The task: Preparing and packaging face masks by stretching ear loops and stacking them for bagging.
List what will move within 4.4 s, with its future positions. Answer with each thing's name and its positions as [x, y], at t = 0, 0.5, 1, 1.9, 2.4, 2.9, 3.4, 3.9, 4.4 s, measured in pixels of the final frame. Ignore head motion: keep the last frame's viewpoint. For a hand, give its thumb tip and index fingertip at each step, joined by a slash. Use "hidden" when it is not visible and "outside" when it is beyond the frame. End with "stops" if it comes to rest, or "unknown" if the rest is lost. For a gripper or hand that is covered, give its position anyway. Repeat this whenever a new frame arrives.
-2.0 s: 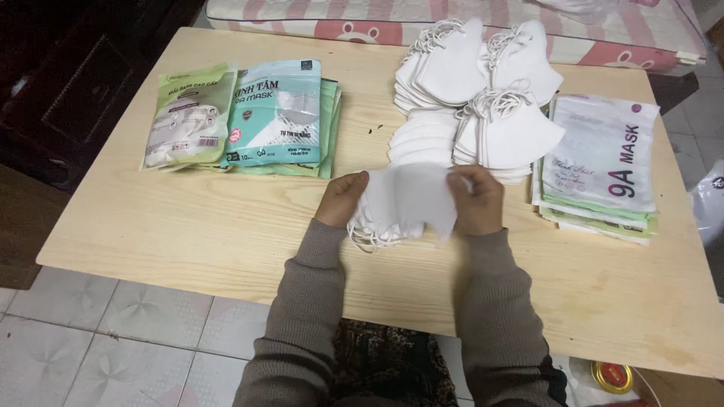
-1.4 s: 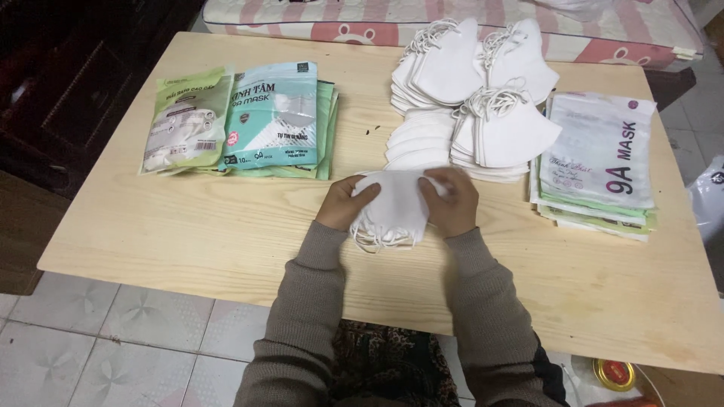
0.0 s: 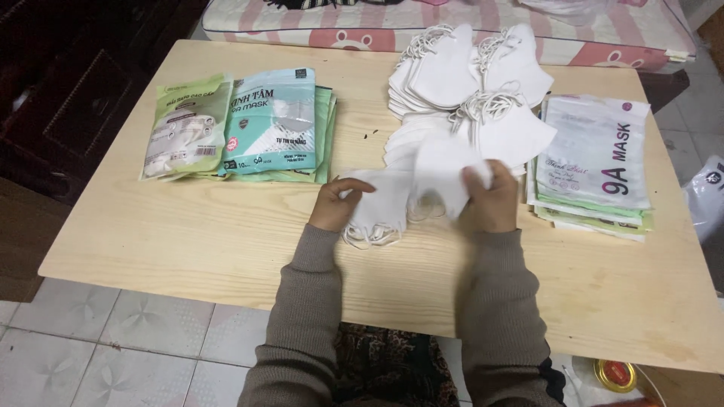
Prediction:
stack of white face masks: [377, 203] [382, 203] [382, 204] [394, 211] [392, 209] [391, 208] [390, 208] [387, 206] [326, 179]
left hand: [361, 192]/[374, 187] [366, 183]/[369, 180] [363, 182]/[365, 181] [376, 186]/[382, 185] [368, 180]/[378, 181] [362, 181]/[371, 180] [366, 179]/[378, 178] [368, 181]/[375, 172] [307, 165]/[317, 154]
right hand: [467, 170]/[474, 164] [430, 166]/[425, 167] [424, 172]/[415, 160] [413, 185]/[421, 179] [411, 182]/[417, 177] [406, 184]/[413, 179] [408, 182]/[414, 177] [407, 175]/[410, 160] [383, 207]/[392, 176]

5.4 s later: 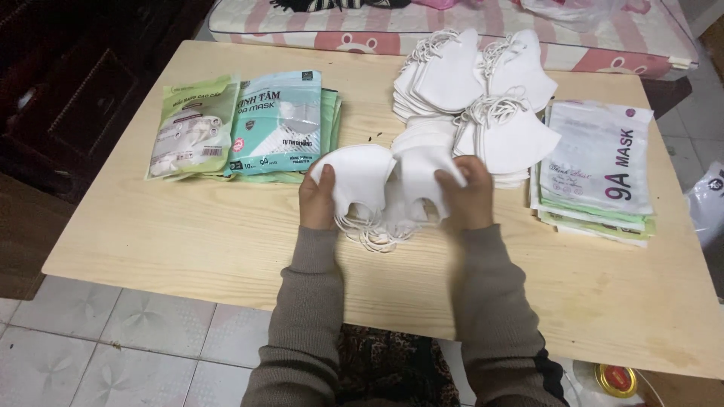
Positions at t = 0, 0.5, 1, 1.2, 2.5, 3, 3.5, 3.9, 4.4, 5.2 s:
stack of white face masks: [356, 181] [387, 197] [340, 175] [342, 176] [341, 177] [341, 178] [351, 182] [360, 187] [372, 192] [371, 194]
small pile of white face masks: [387, 224] [391, 215] [395, 205] [396, 203] [426, 178] [411, 190] stops
left hand: [328, 165]/[330, 156] [360, 172]/[375, 164] [314, 161]/[323, 151] [316, 163]/[324, 153] [316, 161]/[322, 149] [315, 161]/[324, 151] [325, 163]/[330, 154] [332, 169]/[337, 163] [345, 172]/[356, 167] [346, 173]/[350, 166]
right hand: [437, 172]/[450, 161] [394, 189]/[408, 174] [379, 244]/[377, 204] [393, 224]/[381, 199] [391, 208]/[390, 189] [417, 205]/[424, 192] [443, 166]/[446, 168] [431, 163]/[435, 160] [476, 158]/[475, 155] [422, 171]/[444, 161]

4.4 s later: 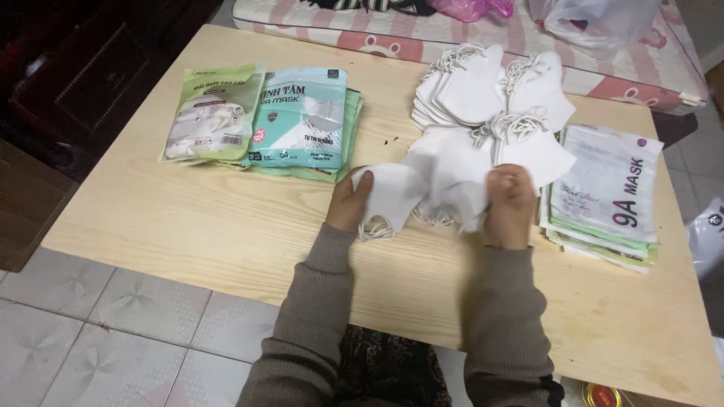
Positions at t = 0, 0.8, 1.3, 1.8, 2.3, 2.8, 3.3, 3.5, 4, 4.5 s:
right hand: [499, 172]/[498, 168] [441, 179]/[462, 172] [498, 170]/[499, 168] [428, 192]/[426, 187] [458, 189]/[478, 186] [465, 193]/[469, 189] [458, 181]/[464, 192] [432, 190]/[434, 192] [457, 190]/[475, 195] [489, 174]/[499, 167]

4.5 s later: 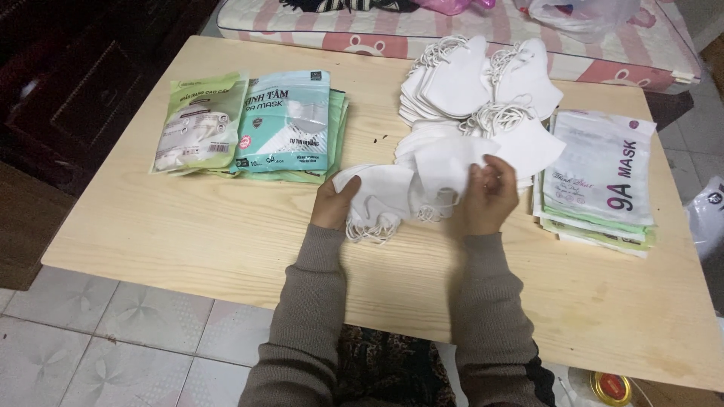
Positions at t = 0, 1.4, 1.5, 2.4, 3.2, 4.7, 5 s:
left hand: [358, 177]/[357, 171] [370, 188]/[381, 186] [367, 187]/[379, 186] [365, 177]/[368, 176] [357, 178]/[360, 177] [361, 181]/[359, 163] [362, 187]/[373, 183]
right hand: [476, 166]/[485, 158] [446, 186]/[466, 165] [454, 178]/[463, 181] [440, 179]/[443, 177] [484, 164]/[485, 170] [436, 189]/[452, 172] [433, 191]/[448, 173]

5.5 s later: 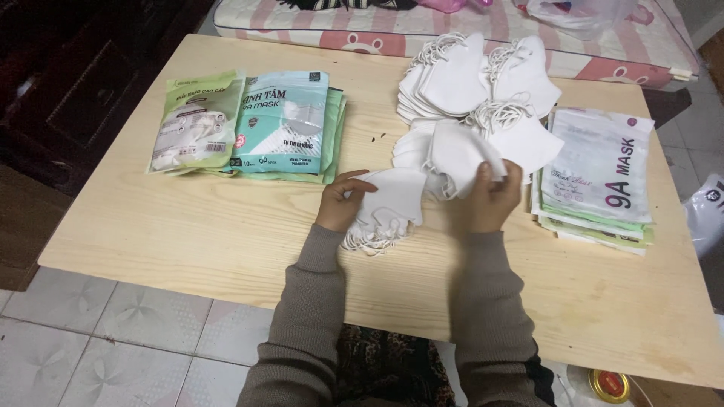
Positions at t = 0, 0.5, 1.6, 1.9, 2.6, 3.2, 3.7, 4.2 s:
stack of white face masks: [385, 205] [391, 206] [387, 208] [397, 202] [362, 175] [366, 200] [364, 212] [408, 184]
small pile of white face masks: hidden hidden hidden hidden [393, 215] [427, 205] [443, 217] [448, 226]
left hand: [362, 187]/[375, 186] [363, 175]/[376, 179] [374, 182]/[372, 181] [367, 180]/[374, 175] [329, 164]/[333, 151] [330, 187]/[334, 172] [330, 188]/[336, 172] [378, 157]/[387, 144]
right hand: [486, 166]/[497, 164] [431, 179]/[430, 170] [457, 168]/[450, 167] [441, 175]/[434, 173] [395, 197]/[420, 179] [431, 194]/[449, 165] [442, 193]/[477, 167] [440, 195]/[471, 171]

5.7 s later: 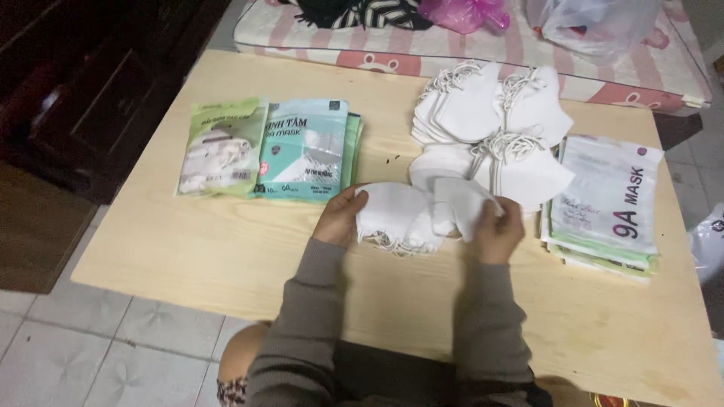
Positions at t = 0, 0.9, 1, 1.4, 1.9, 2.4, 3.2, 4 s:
white face mask: hidden hidden hidden hidden [423, 188] [447, 193] [432, 205] hidden
left hand: [367, 194]/[373, 185] [369, 185]/[381, 175] [370, 185]/[381, 175] [380, 198]/[388, 184] [360, 201]/[365, 192] [370, 187]/[375, 180] [376, 194]/[383, 185] [379, 192]/[389, 189]
right hand: [490, 203]/[496, 199] [436, 196]/[437, 194] [433, 195]/[436, 194] [417, 195]/[429, 185] [423, 192]/[434, 177] [459, 196]/[471, 184] [457, 186]/[462, 187] [427, 191]/[430, 194]

